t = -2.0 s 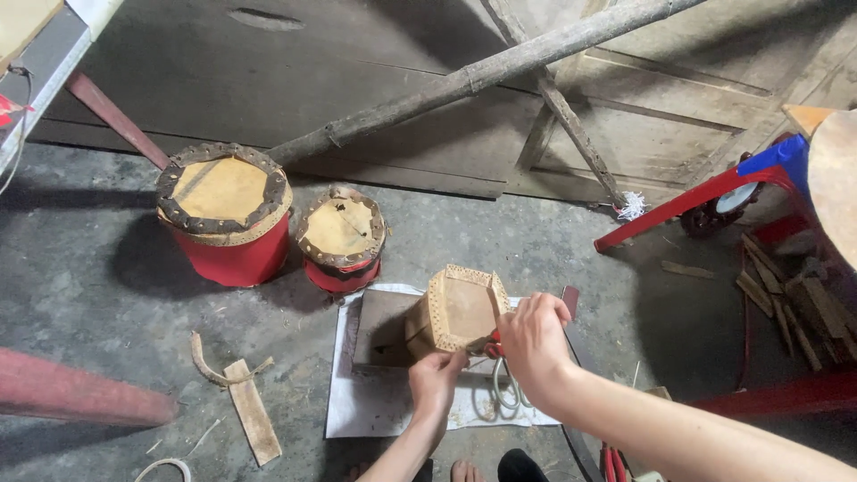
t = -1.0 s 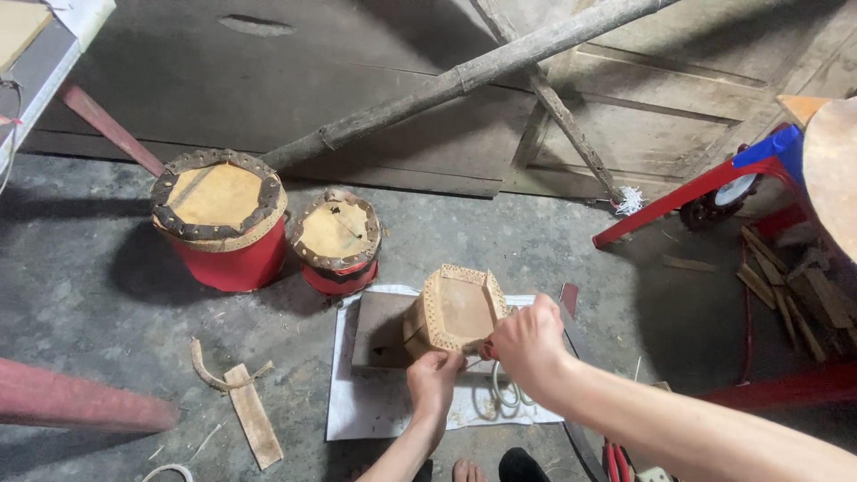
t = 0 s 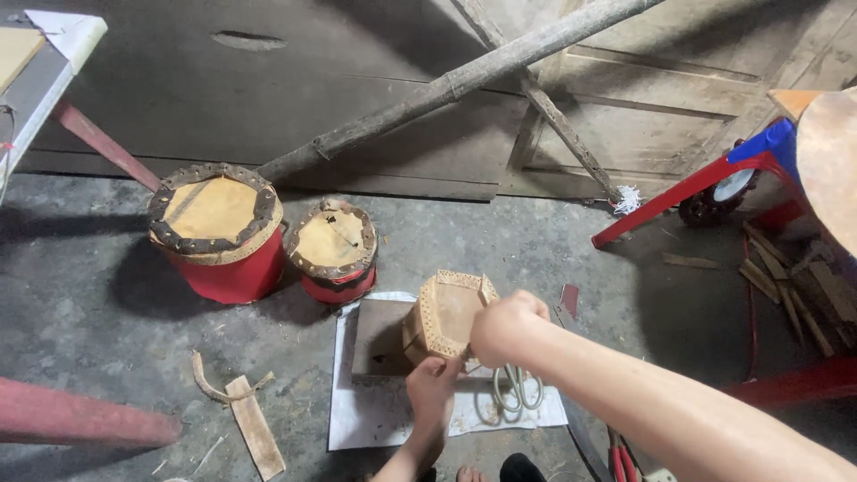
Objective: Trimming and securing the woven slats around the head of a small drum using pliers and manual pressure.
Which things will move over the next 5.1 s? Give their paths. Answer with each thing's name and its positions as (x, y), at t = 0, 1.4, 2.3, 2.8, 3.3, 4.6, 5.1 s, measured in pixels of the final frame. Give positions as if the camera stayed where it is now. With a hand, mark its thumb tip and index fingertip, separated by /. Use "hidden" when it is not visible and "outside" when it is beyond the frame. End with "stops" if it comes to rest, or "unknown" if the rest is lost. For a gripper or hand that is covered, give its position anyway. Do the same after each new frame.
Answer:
red and black handled pliers: (469, 352) (474, 349) (527, 352) (598, 446) (575, 460) (531, 453) hidden
left hand: (458, 362)/(461, 368) (458, 367)/(461, 374) (456, 367)/(463, 371) (452, 365)/(457, 368) (440, 362)/(445, 366) (482, 394)/(485, 390) (481, 400)/(489, 398)
right hand: (505, 349)/(515, 350) (504, 344)/(519, 344) (562, 352)/(583, 345) (626, 468)/(616, 469) (575, 465)/(564, 461) outside/(531, 448) unknown

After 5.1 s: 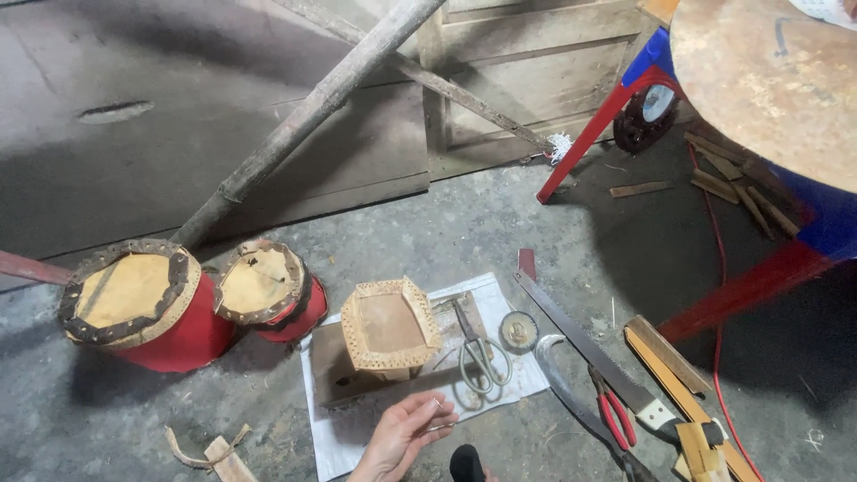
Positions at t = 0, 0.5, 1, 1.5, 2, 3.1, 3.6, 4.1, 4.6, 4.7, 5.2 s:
thin metal pin: (435, 404) (451, 425) (439, 396) (445, 356) (445, 337) (446, 356) (447, 342) (449, 337) (450, 352) (446, 354) (444, 304)
left hand: (432, 406)/(444, 400) (446, 419)/(450, 421) (436, 402)/(437, 399) (403, 315)/(425, 284) (410, 307)/(428, 292) (404, 308)/(428, 294) (414, 296)/(425, 276) (413, 291)/(426, 270) (358, 334)/(354, 309) (352, 341)/(340, 315) (377, 333)/(351, 298)

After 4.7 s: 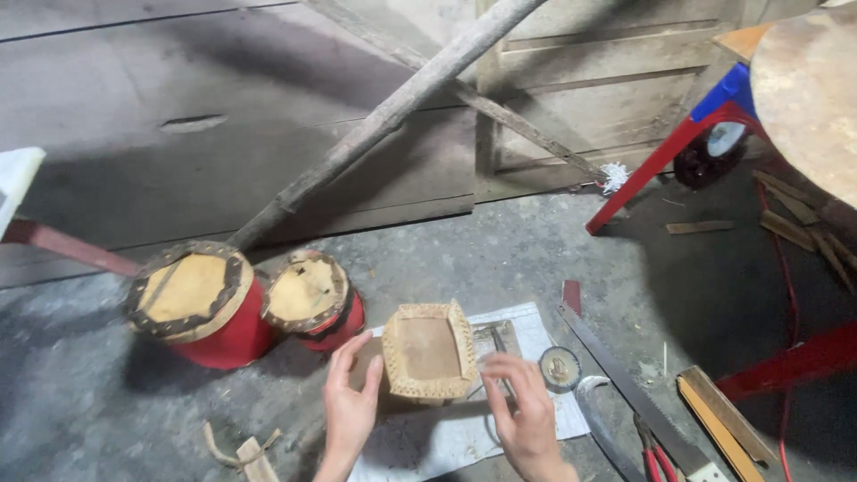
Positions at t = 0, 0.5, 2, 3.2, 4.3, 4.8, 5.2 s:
thin metal pin: (475, 388) (476, 333) hidden hidden hidden hidden hidden
left hand: (381, 364)/(371, 336) (405, 355)/(382, 317) (432, 409)/(430, 393) (428, 405)/(433, 388) (425, 409)/(420, 404) (427, 408)/(427, 392) (428, 406)/(426, 388)
right hand: (488, 384)/(486, 375) (486, 333)/(481, 330) (456, 383)/(452, 373) (443, 389)/(445, 384) (437, 396)/(440, 382) (433, 379)/(436, 375) (433, 386)/(434, 383)

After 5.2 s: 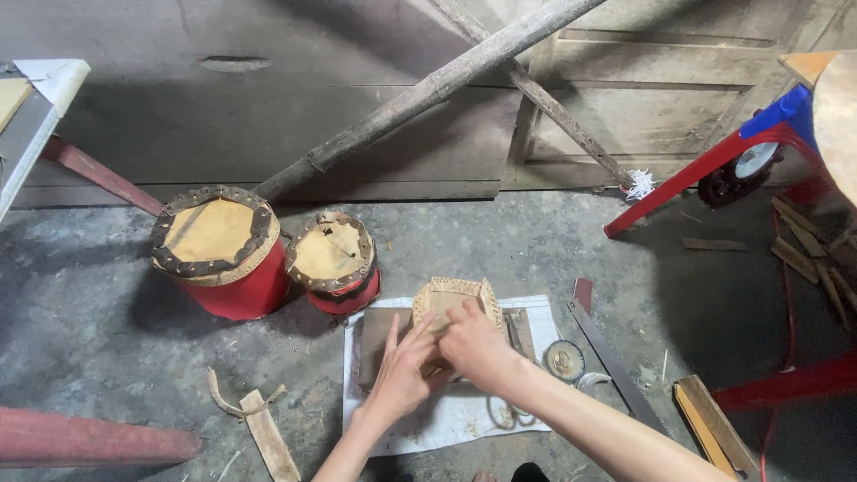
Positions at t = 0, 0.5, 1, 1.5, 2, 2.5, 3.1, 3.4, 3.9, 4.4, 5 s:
left hand: (454, 375)/(453, 358) (449, 377)/(453, 353) (457, 377)/(452, 351) (458, 369)/(451, 364) (459, 367)/(446, 345) (432, 362)/(417, 340) (427, 354)/(409, 338) (427, 351)/(415, 338) (426, 352)/(414, 341) (431, 344)/(416, 341) (423, 349)/(415, 339)
right hand: (456, 358)/(457, 355) (453, 360)/(453, 353) (457, 363)/(456, 355) (458, 362)/(459, 358) (456, 359)/(453, 351) (460, 353)/(459, 346) (459, 345)/(462, 345) (460, 347)/(461, 347) (459, 344)/(462, 344) (440, 345)/(443, 341) (432, 348)/(438, 344)

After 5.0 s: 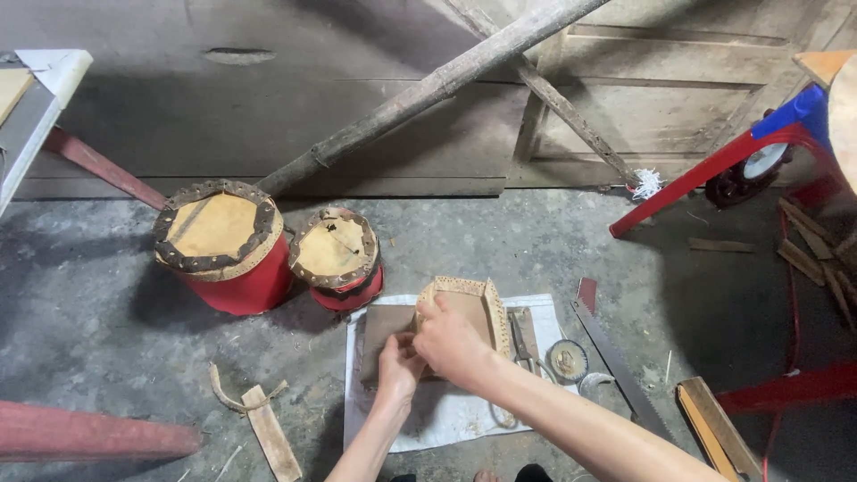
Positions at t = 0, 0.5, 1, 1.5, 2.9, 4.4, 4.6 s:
left hand: (426, 349)/(418, 338) (424, 348)/(418, 341) (428, 341)/(413, 338) (420, 350)/(408, 339) (479, 304)/(475, 279) (472, 294)/(479, 277) (471, 297)/(480, 282)
right hand: (435, 349)/(442, 345) (440, 351)/(440, 346) (432, 334)/(438, 338) (508, 314)/(511, 315) (502, 344)/(501, 343) (497, 290)/(494, 288) (495, 292)/(493, 292)

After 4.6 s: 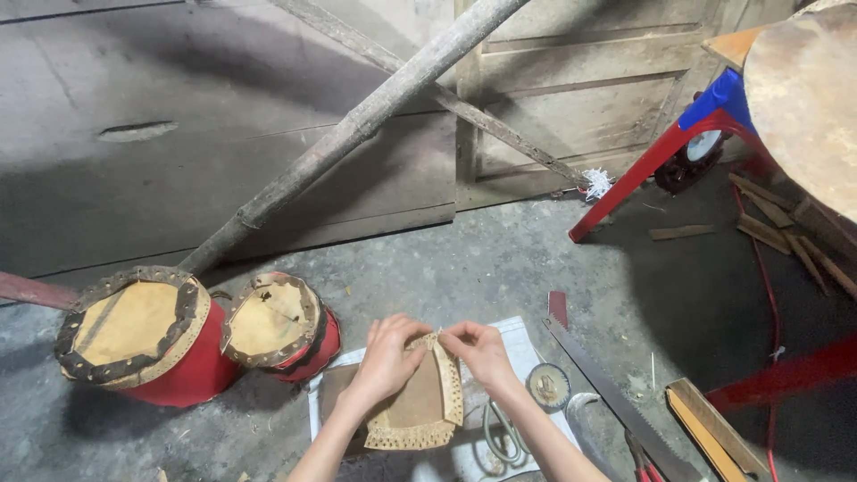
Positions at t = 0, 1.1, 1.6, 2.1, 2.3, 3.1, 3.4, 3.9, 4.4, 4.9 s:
thin metal pin: (439, 332) (448, 334) (453, 333) (462, 346) hidden hidden hidden hidden hidden hidden
left hand: (419, 354)/(427, 334) (432, 350)/(435, 332) (438, 358)/(437, 330) (400, 401)/(399, 383) (381, 463)/(384, 423) (385, 454)/(390, 425) (391, 454)/(393, 429) (390, 450)/(395, 431) (387, 450)/(386, 438) (370, 443)/(361, 414)
right hand: (445, 342)/(444, 342) (454, 337)/(450, 337) (460, 339)/(454, 338) (474, 359)/(468, 356) (442, 409)/(440, 408) (429, 431)/(428, 420) (436, 426)/(432, 415) (404, 441)/(402, 432) (389, 439)/(390, 427) (391, 438)/(388, 422)

